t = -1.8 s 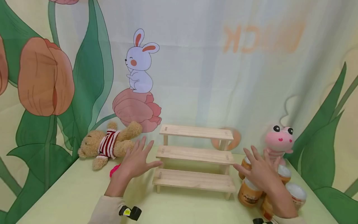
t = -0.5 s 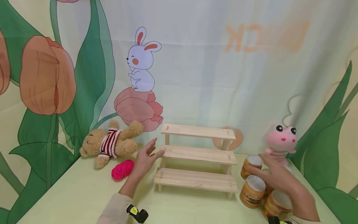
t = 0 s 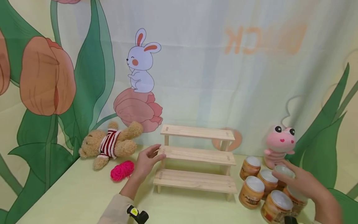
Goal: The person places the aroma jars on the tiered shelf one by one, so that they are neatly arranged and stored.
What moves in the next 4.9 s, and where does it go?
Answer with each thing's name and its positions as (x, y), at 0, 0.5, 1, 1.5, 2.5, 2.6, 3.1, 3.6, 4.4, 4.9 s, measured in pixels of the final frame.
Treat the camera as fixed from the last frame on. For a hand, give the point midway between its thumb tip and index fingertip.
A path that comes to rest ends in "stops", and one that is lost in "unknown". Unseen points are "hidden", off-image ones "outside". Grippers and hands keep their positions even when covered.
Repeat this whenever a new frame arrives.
orange aroma jar with white lid: (296, 200) (296, 200) (296, 200) (296, 200) (296, 200) (296, 200) (295, 198) (299, 194) (295, 171) (259, 162)

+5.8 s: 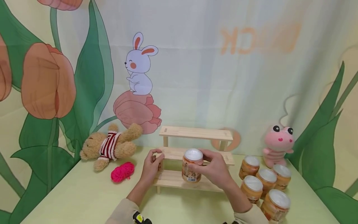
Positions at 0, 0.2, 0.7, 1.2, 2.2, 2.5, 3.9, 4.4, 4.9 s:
orange aroma jar with white lid: (192, 166) (184, 157) (181, 135) (180, 128) (181, 123) stops
right hand: (189, 154) (182, 146) (179, 127) (177, 121) (180, 116) (180, 116) (204, 133) (246, 138) (268, 150)

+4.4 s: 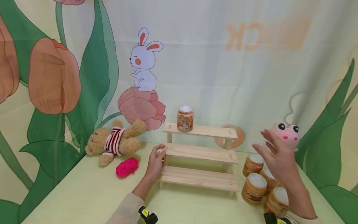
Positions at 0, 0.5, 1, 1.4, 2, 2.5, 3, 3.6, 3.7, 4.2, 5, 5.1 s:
orange aroma jar with white lid: (285, 175) (285, 175) (285, 175) (285, 175) (285, 175) (285, 174) (290, 174) (300, 160) (299, 159) (268, 154) (233, 151) (230, 150)
right hand: (251, 136) (273, 148) (280, 159) (279, 162) (277, 166) (278, 165) (282, 163) (292, 148) (292, 146) (262, 145) (230, 140) (227, 139)

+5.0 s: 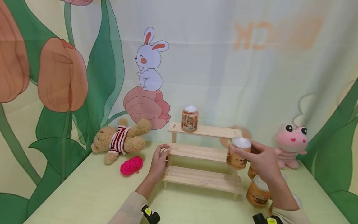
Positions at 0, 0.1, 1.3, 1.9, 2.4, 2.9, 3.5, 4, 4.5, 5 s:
orange aroma jar with white lid: (238, 153) (235, 151) (221, 126) (220, 123) stops
right hand: (235, 142) (232, 140) (215, 118) (215, 115) (222, 118) (232, 130) (248, 149) (276, 161) (285, 187) (280, 193)

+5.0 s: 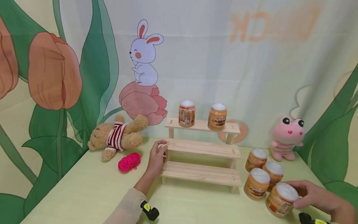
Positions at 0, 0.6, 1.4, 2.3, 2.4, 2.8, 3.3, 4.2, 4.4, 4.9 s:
orange aroma jar with white lid: (281, 200) (290, 197) (262, 178) (212, 158) (208, 156) (191, 144) (185, 140) (183, 137) stops
right hand: (276, 185) (282, 180) (258, 164) (210, 147) (206, 146) (190, 136) (182, 131) (182, 128) (182, 127) (188, 130)

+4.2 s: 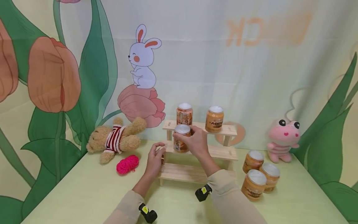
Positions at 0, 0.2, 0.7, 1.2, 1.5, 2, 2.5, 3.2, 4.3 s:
right hand: (179, 130) (180, 129) (186, 132) (211, 146) (222, 147) (238, 156) (259, 154) (262, 163) (260, 169)

